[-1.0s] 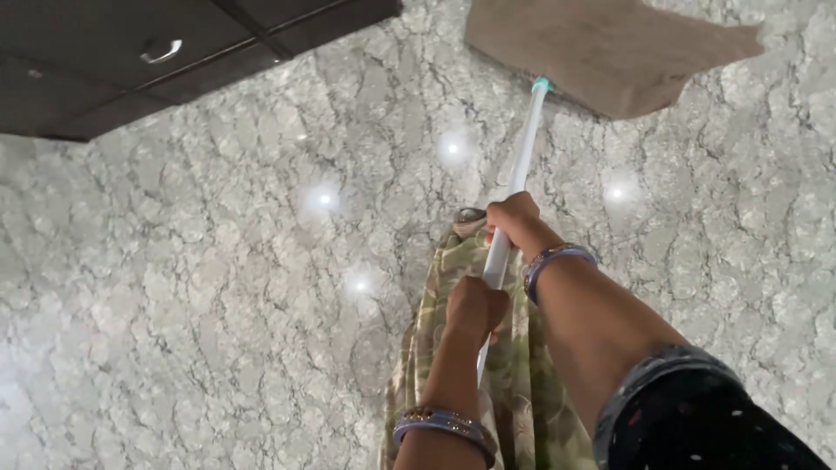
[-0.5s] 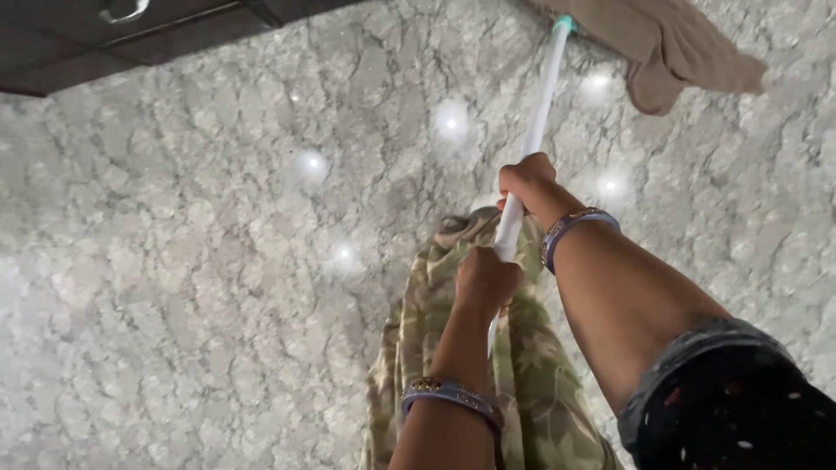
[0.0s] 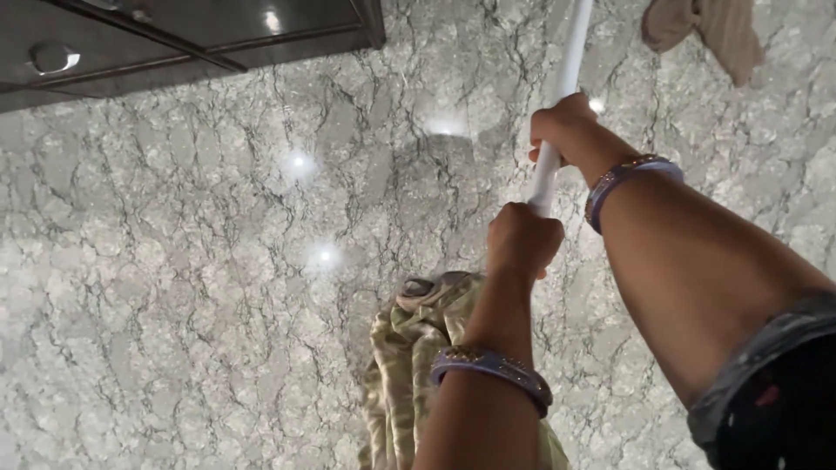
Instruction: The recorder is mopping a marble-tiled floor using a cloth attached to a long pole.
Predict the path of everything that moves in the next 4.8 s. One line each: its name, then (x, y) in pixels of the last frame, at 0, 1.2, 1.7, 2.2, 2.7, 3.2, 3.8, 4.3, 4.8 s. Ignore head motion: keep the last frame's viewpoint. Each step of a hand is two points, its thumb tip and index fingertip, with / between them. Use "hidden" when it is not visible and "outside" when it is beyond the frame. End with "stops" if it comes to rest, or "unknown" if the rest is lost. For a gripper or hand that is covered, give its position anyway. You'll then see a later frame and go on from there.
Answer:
white-handled mop with brown cloth: (572, 59) (497, 127) (523, 36) (543, 138) (552, 251) (629, 185) (707, 181) (572, 310) (617, 318)
left hand: (545, 228)/(534, 226) (515, 322)/(509, 317) (555, 218)/(553, 219) (541, 318)/(542, 315) (517, 437)/(512, 433) (583, 346)/(563, 341) (660, 333)/(631, 324) (472, 451)/(461, 432) (512, 456)/(499, 435)
right hand: (532, 134)/(549, 120) (481, 212)/(492, 209) (505, 119)/(516, 118) (515, 217)/(526, 213) (509, 321)/(518, 317) (569, 243)/(575, 240) (638, 231)/(646, 229) (498, 345)/(505, 347) (530, 355)/(539, 353)

